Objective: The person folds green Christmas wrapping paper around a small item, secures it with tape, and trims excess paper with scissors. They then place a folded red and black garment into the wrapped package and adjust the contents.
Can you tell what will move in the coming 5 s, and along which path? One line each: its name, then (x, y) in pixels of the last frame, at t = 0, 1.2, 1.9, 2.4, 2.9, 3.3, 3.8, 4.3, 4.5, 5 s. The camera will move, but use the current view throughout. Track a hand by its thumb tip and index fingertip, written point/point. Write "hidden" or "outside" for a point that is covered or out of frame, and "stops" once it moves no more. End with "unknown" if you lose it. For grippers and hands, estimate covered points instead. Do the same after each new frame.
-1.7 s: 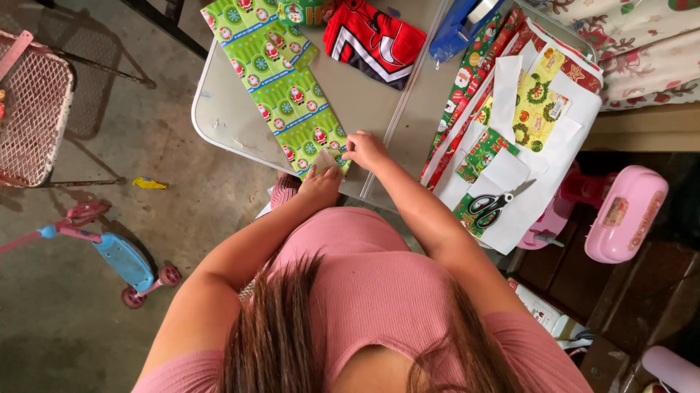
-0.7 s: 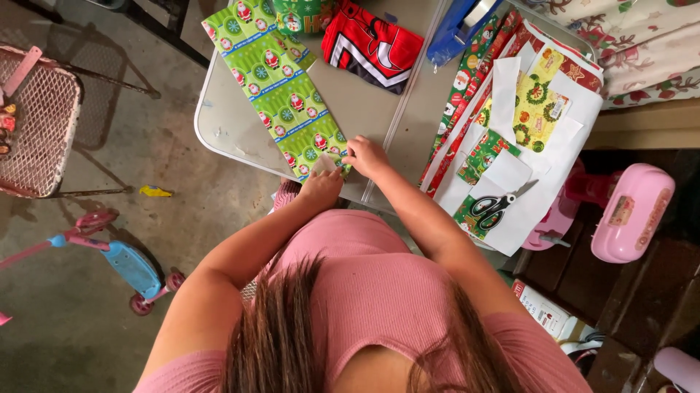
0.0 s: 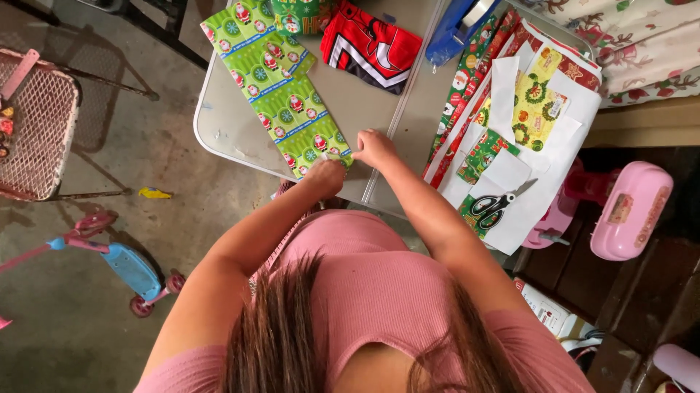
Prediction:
long green Santa wrapping paper sleeve: (279, 93) (255, 112) (254, 111) (256, 110) (259, 91) (266, 86) (269, 90) (268, 89) (270, 96) (274, 98)
left hand: (341, 177)/(339, 177) (349, 191)/(354, 171) (350, 192)/(353, 171) (341, 191)/(347, 170) (322, 181)/(321, 181) (300, 180)/(298, 172) (303, 178)/(300, 172) (304, 176)/(298, 173) stops
right hand: (350, 158)/(362, 149) (344, 161)/(355, 147) (333, 159)/(345, 146) (355, 182)/(362, 160) (332, 165)/(336, 158) (315, 169)/(325, 160) (318, 170)/(320, 147) (315, 173)/(320, 155) (320, 166)/(323, 156) (318, 170)/(325, 159)

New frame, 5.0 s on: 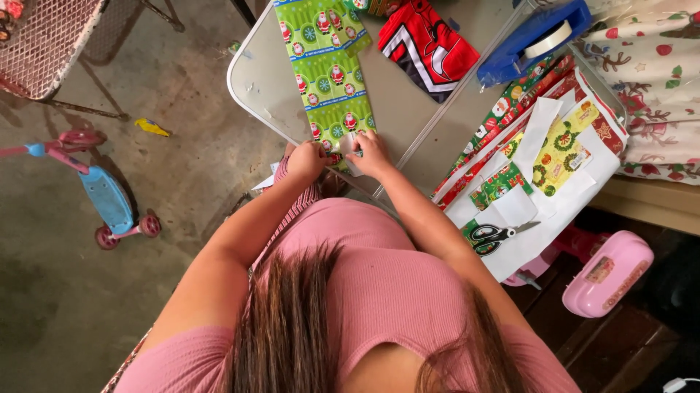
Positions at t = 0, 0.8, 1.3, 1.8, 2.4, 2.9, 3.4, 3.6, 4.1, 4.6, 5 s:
left hand: (333, 163)/(324, 161) (335, 158)/(326, 157) (335, 162)/(329, 153) (343, 147)/(336, 135) (348, 180)/(344, 179) (338, 161)/(335, 145) (341, 159)/(339, 154) (341, 160)/(340, 160) (338, 161)/(336, 163) (336, 165)/(335, 163) (341, 170)/(347, 159)
right hand: (346, 159)/(356, 150) (341, 157)/(357, 149) (340, 157)/(358, 150) (345, 159)/(357, 148) (368, 152)/(366, 143) (362, 151)/(365, 141) (362, 149)/(361, 145) (364, 147)/(364, 148) (362, 152)/(364, 145) stops

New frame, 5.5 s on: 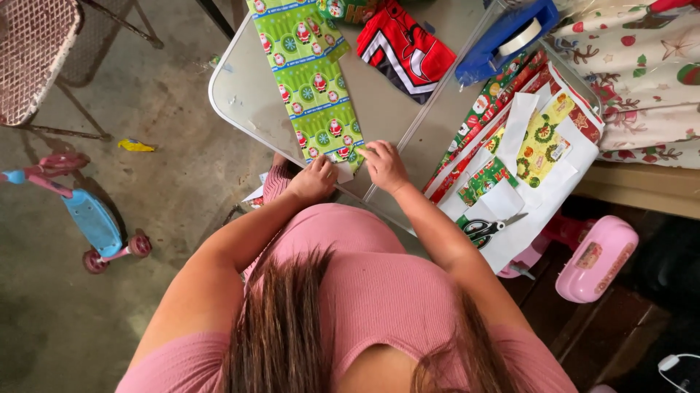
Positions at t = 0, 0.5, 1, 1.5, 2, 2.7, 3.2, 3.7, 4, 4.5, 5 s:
long green Santa wrapping paper sleeve: (306, 79) (306, 78) (306, 79) (307, 79) (305, 78) (305, 78) (305, 77) (305, 72) (305, 62) stops
left hand: (334, 185)/(337, 167) (336, 177)/(335, 167) (339, 178)/(336, 169) (340, 178)/(334, 177) (333, 171)/(327, 176) (330, 166)/(321, 166) (331, 165)/(321, 162) (331, 165)/(336, 160) (332, 166)/(337, 162) (338, 167)/(345, 159) (341, 167)/(346, 160)
right hand: (366, 158)/(355, 149) (356, 172)/(351, 157) (355, 162)/(354, 164) (349, 167)/(348, 166) (347, 162)/(352, 165) (344, 158)/(353, 160) (344, 157)/(356, 158) (343, 159)/(342, 155) (361, 153)/(357, 148) (515, 50)/(496, 57) (471, 98)/(461, 99)

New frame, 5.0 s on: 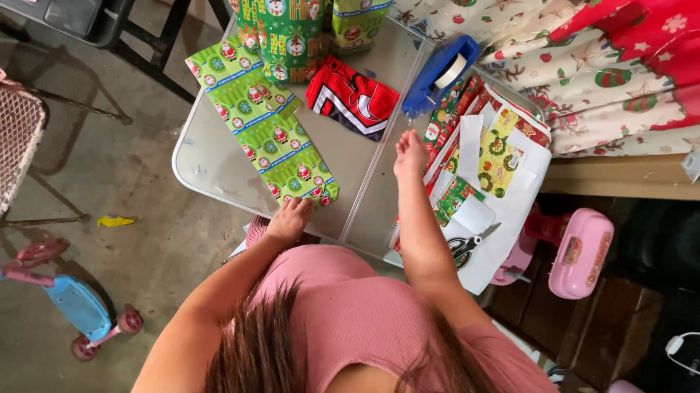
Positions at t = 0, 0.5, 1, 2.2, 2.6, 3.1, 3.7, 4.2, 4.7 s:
long green Santa wrapping paper sleeve: (262, 126) (261, 127) (258, 127) (267, 132) (268, 133) (268, 133) (268, 133) (273, 129) (262, 106)
piece of clear tape: (410, 123) (401, 114) (320, 201) (309, 199) (311, 198) hidden hidden hidden hidden
left hand: (310, 213)/(312, 205) (308, 213)/(310, 207) (309, 211)/(312, 208) (313, 202)/(307, 215) (315, 201)/(308, 207) (312, 203)/(302, 203) (310, 202)/(298, 206) (297, 214)/(286, 210) (227, 96)/(210, 74)
right hand: (416, 128)/(408, 131) (401, 115)/(395, 116) (325, 199)/(325, 201) (314, 199)/(325, 193) (312, 199)/(325, 193) (334, 192)/(343, 178) (309, 198)/(323, 192) (327, 193)/(332, 180) (331, 168)/(332, 165)

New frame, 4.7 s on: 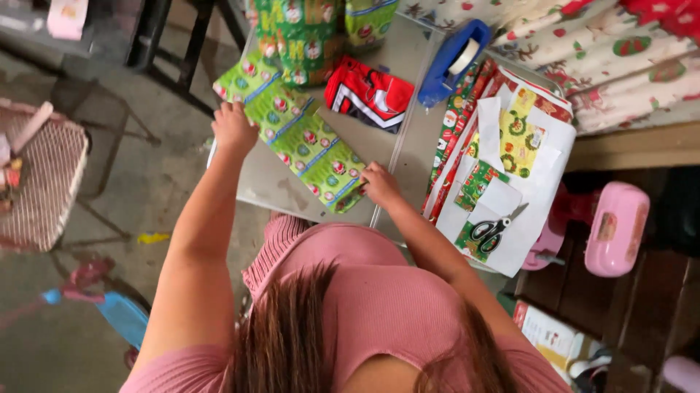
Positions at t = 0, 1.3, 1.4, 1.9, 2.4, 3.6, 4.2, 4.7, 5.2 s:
long green Santa wrapping paper sleeve: (292, 133) (325, 130) (335, 126) (414, 115) (368, 160) (371, 171) (385, 167) (383, 166) (377, 166)
black-handled scissors: (497, 227) (497, 227) (497, 227) (497, 227) (500, 226) (454, 171) (487, 182) (406, 238) (409, 226)
left hand: (258, 127)/(242, 108) (281, 111)/(284, 104) (291, 97)/(297, 90) (335, 138)/(334, 83) (320, 173)/(316, 143) (360, 189)/(358, 198) (398, 191)/(395, 198) stops
right hand: (362, 186)/(363, 183) (329, 121)/(343, 99) (339, 116)/(346, 87) (434, 148)/(430, 160) (476, 230)/(490, 231) (445, 186)/(470, 180) (478, 188)/(499, 183) (418, 244)/(408, 236) (413, 227)/(409, 223)

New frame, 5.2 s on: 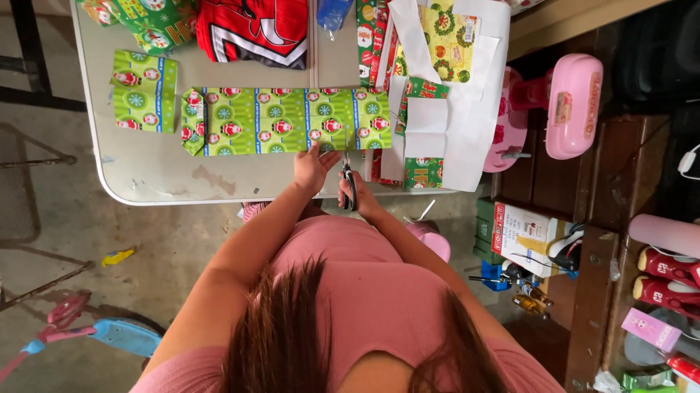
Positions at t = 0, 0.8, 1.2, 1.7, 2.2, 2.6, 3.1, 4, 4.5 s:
black-handled scissors: (348, 172) (350, 171) (351, 170) (354, 161) (354, 155) (354, 149) (353, 137) (372, 105) (432, 133)
small green wrapping paper scrap: (144, 93) (144, 93) (144, 93) (144, 93) (144, 93) (144, 93) (144, 93) (160, 91) (152, 70)
left hand: (315, 140)/(322, 144) (318, 140)/(321, 144) (321, 138)/(323, 145) (335, 142)/(336, 150) (337, 146)/(338, 155) (335, 147)/(336, 157) (334, 150)/(337, 158) (175, 108)/(116, 86) (154, 74)/(143, 69)
right hand: (340, 178)/(338, 174) (342, 174)/(340, 178) (341, 174)/(342, 181) (344, 160)/(344, 168) (342, 158)/(344, 159) (341, 152)/(344, 156) (342, 144)/(342, 147) (371, 131)/(383, 113) (412, 142)/(431, 133)

